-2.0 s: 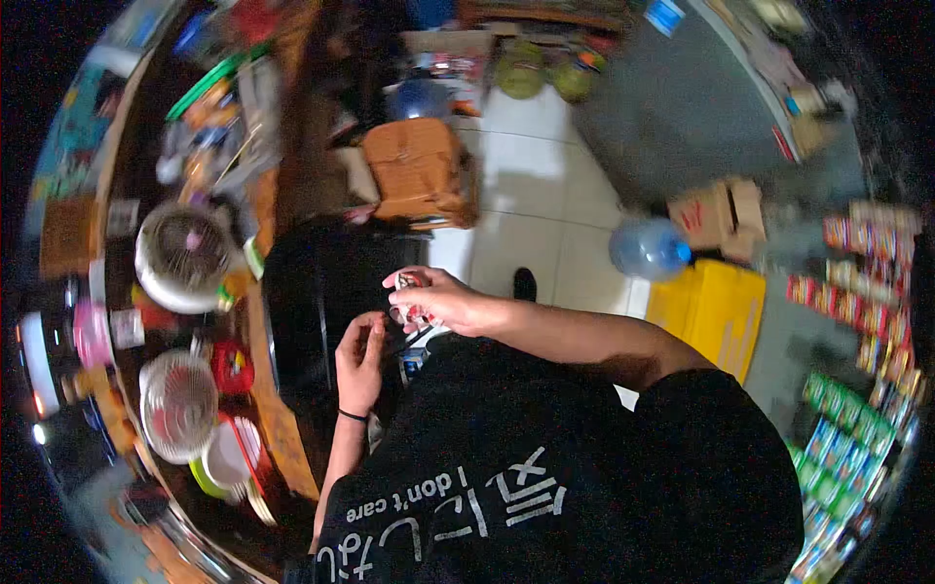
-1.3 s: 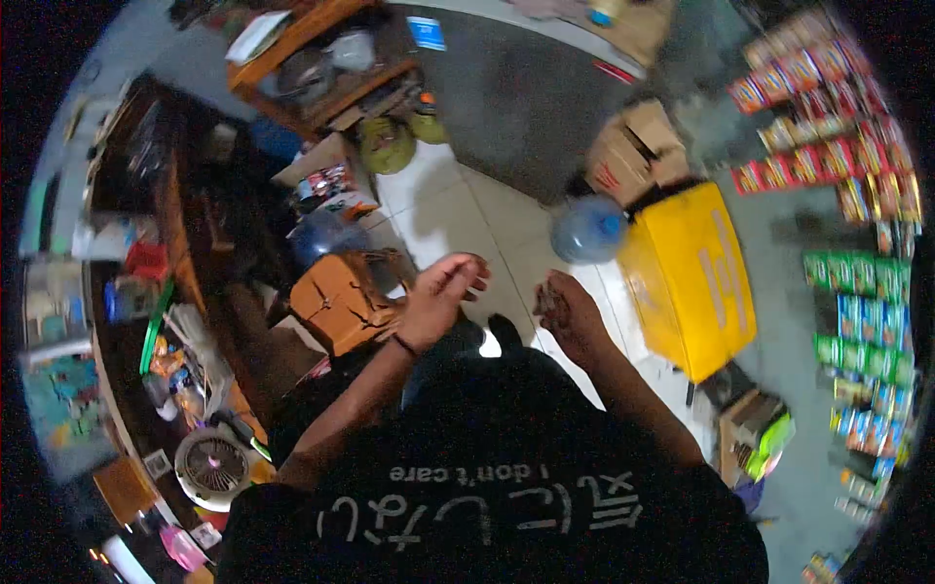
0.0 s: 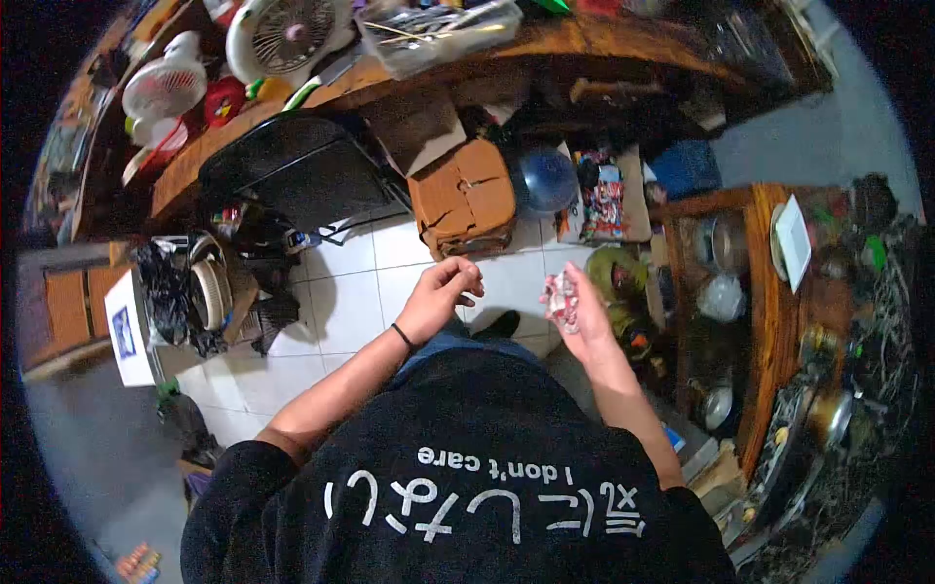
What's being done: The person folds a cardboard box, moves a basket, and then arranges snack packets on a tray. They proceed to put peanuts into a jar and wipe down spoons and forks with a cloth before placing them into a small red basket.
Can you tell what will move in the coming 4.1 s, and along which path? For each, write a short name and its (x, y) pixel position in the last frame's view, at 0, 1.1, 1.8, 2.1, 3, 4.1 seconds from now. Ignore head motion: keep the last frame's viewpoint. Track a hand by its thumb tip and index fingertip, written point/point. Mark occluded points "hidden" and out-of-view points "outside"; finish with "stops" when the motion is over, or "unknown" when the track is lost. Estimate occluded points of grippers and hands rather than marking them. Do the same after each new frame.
pink and white cloth: (562, 299) (472, 163) (479, 175) (490, 160) hidden hidden
open cardboard box: (416, 131) (405, 134) (402, 138) (405, 135) (416, 145) (444, 126)
left hand: (473, 268)/(479, 278) (404, 174)/(388, 181) (393, 190)/(388, 190) (403, 183)/(398, 184) (427, 203)/(424, 205) (458, 159)/(463, 157)
right hand: (571, 264)/(556, 274) (456, 147)/(461, 149) (477, 155)/(482, 160) (490, 139)/(496, 146) (514, 148)/(520, 153) (489, 149)/(491, 127)

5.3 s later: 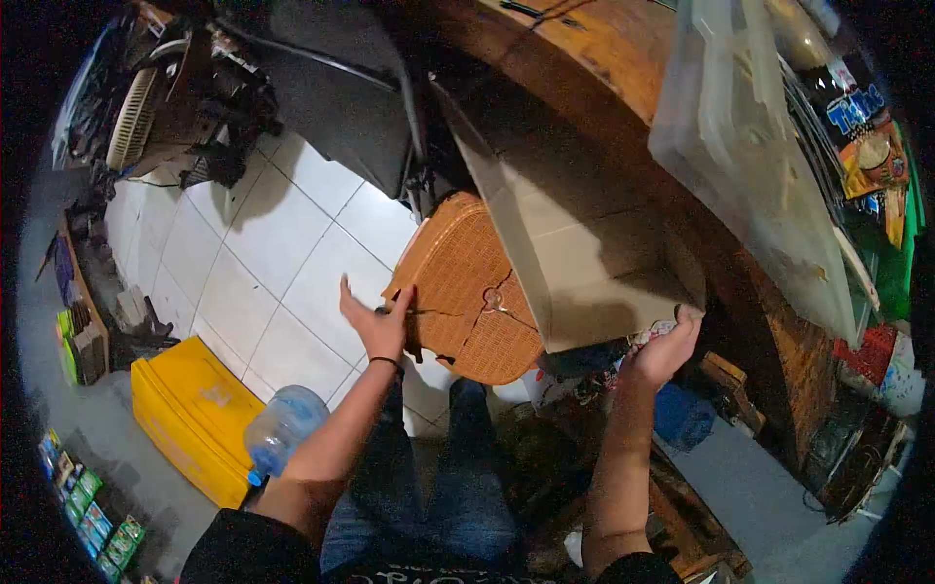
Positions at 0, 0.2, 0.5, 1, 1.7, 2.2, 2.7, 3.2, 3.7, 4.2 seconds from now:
pink and white cloth: (653, 334) (648, 334) (657, 336) (613, 440) (462, 384) (401, 334) (345, 284) (456, 405) (677, 431) (782, 349)
open cardboard box: (577, 241) (587, 236) (577, 226) (534, 311) (288, 361) (198, 294) (158, 221) stops
orange woven plastic stool: (470, 292) (471, 290) (459, 297) (346, 345) (392, 284) (305, 209) (278, 187) stops
left hand: (405, 288)/(342, 281) (425, 329)/(423, 322) (424, 325)/(407, 314) (296, 342)/(286, 323) (311, 368)/(316, 354) (244, 341)/(250, 328) (222, 304)/(238, 298) (377, 403)/(375, 387) (721, 217)/(644, 186) (630, 128)/(621, 152)
right hand: (685, 309)/(677, 303) (682, 313)/(674, 301) (680, 315)/(669, 302) (626, 412)/(623, 397) (450, 356)/(450, 355) (307, 240)/(325, 242) (335, 260)/(330, 280) (451, 396)/(448, 372) (710, 430)/(706, 401) (830, 346)/(816, 331)

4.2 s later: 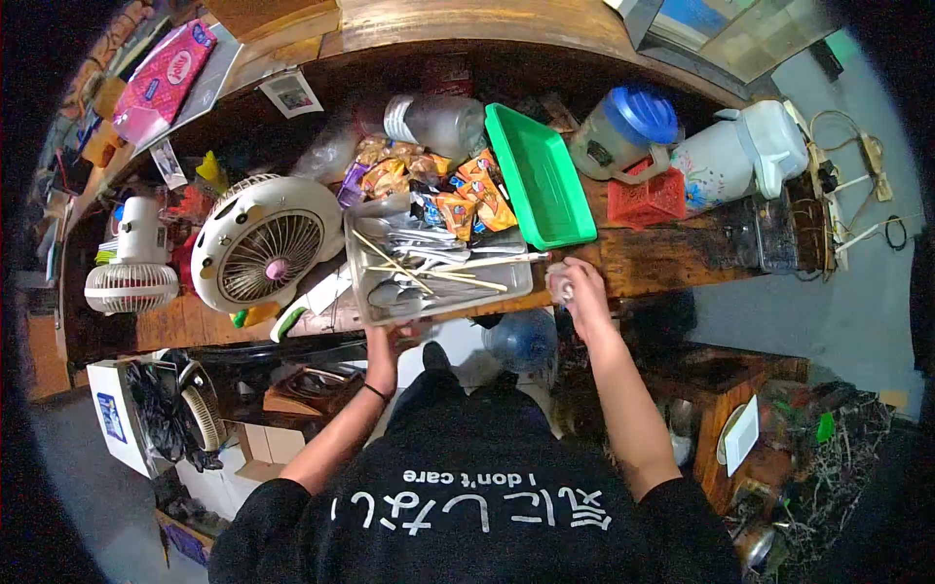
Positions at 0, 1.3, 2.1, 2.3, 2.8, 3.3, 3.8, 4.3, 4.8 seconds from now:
pink and white cloth: (561, 285) (671, 262) stops
green plastic tray: (539, 175) (549, 177) (592, 266) (579, 254) (574, 244) stops
clear plastic cutlery bin: (438, 263) (457, 270) (441, 262) stops
orange and black snack packet: hidden hidden hidden hidden (500, 193) (484, 194) (545, 184) (593, 200) (594, 201)
orange and black snack packet: hidden hidden hidden hidden (467, 213) (450, 215) (422, 210) (522, 222) (586, 262)
left hand: (386, 321)/(397, 318) (537, 229)/(514, 210) (533, 296)/(528, 272) (517, 297)/(516, 275) (506, 282)/(496, 264) (442, 223)/(441, 191) (425, 220)/(406, 208) (520, 228)/(504, 199) (584, 258)/(575, 247)
right hand: (571, 266)/(567, 260) (602, 230)/(588, 238) (646, 308)/(648, 289) (629, 298)/(631, 282) (630, 277)/(647, 259) (487, 209)/(505, 181) (560, 195)/(563, 175) (594, 215)/(598, 212) (621, 217)/(605, 237)

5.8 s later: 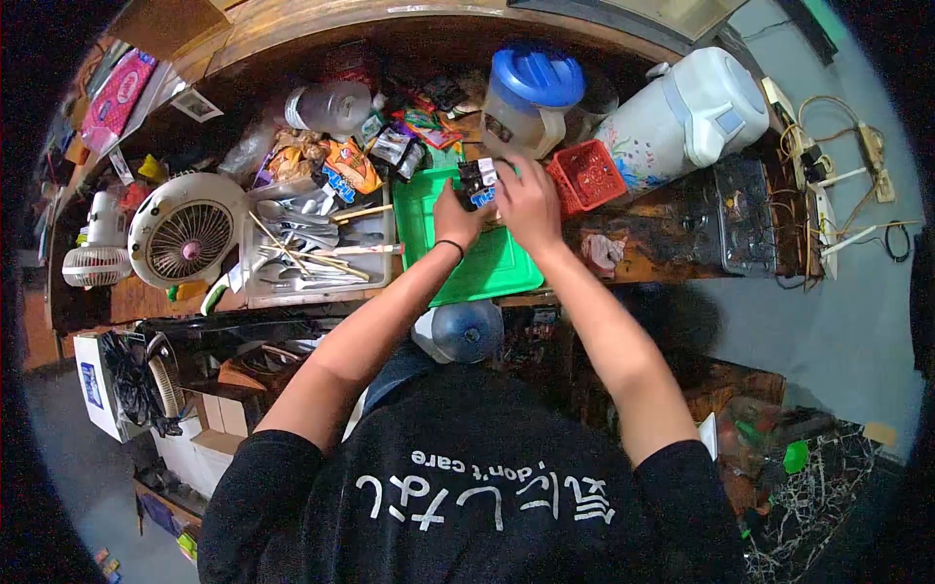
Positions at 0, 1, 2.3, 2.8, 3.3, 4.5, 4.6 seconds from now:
orange and black snack packet: (349, 169) (349, 169) (519, 244) (467, 221) hidden hidden hidden
orange and black snack packet: hidden hidden (447, 278) (441, 274) (457, 229) (431, 187) (427, 187)
left hand: (494, 206)/(457, 182) (495, 240)/(460, 197) (433, 291)/(446, 270) (426, 292)/(457, 282) (452, 282)/(453, 252) (402, 247)/(399, 224) (395, 252)/(395, 231)
right hand: (502, 182)/(500, 162) (492, 226)/(511, 198) (537, 239)/(530, 231) (469, 230)/(468, 224) (470, 248)/(464, 239) (431, 196)/(443, 181) (423, 194)/(439, 179)

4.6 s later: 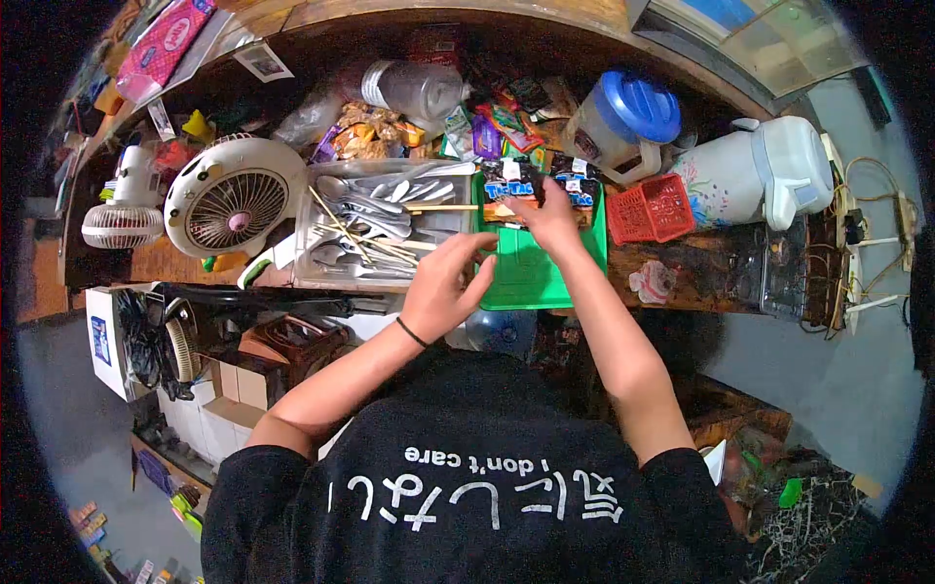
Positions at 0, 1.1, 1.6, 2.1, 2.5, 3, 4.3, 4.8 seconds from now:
orange and black snack packet: hidden hidden (334, 213) (333, 239) (362, 220) (515, 305) (528, 279) (518, 232)
orange and black snack packet: hidden hidden hidden (402, 134) (497, 164) (588, 306) (575, 215) (574, 227)
left hand: (491, 262)/(493, 241) (345, 143)/(352, 117) (288, 201)/(292, 199) (299, 221)/(306, 219) (349, 215)/(332, 197) (504, 311)/(502, 270) (527, 290)/(507, 261) (516, 249)/(496, 224)
right hand: (507, 199)/(522, 184) (410, 140)/(412, 130) (399, 139)/(399, 132) (389, 144)/(399, 133) (495, 179)/(502, 156) (593, 308)/(591, 287) (588, 232)/(605, 221) (589, 248)/(602, 238)

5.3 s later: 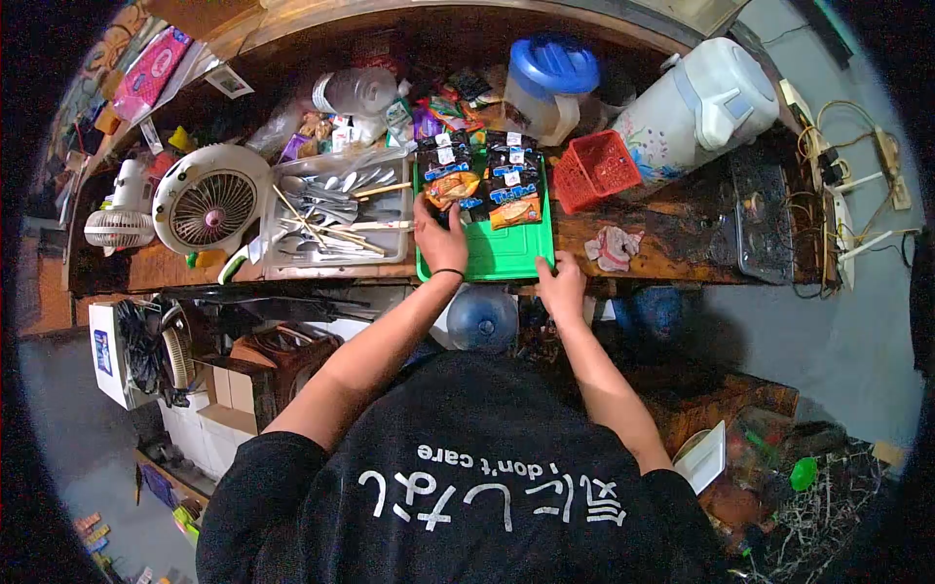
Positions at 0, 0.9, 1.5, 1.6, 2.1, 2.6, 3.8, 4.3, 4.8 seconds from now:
green plastic tray: (485, 219) (511, 278) (427, 154) (381, 93) (328, 0) stops
clear plastic jar: (355, 92) (355, 92) (355, 92) (355, 92) (355, 92) (355, 92) (510, 268) (485, 219) (481, 195)
pink jar lid: hidden hidden hidden hidden hidden hidden (533, 259) (549, 214) (529, 217)
left hand: (455, 206)/(422, 191) (453, 311)/(439, 283) (308, 192)/(311, 171) (259, 126)/(277, 113) (254, 34)/(253, 45) (254, 124)/(266, 132) (510, 312)/(545, 230) (491, 258)/(482, 172) (483, 229)/(452, 154)
right hand: (543, 257)/(556, 254) (579, 330)/(578, 320) (572, 212)/(565, 201) (533, 122)/(529, 121) outside/(416, 5) (353, 81)/(389, 72) (504, 286)/(534, 216) (529, 217)/(557, 197) (522, 230)/(549, 206)

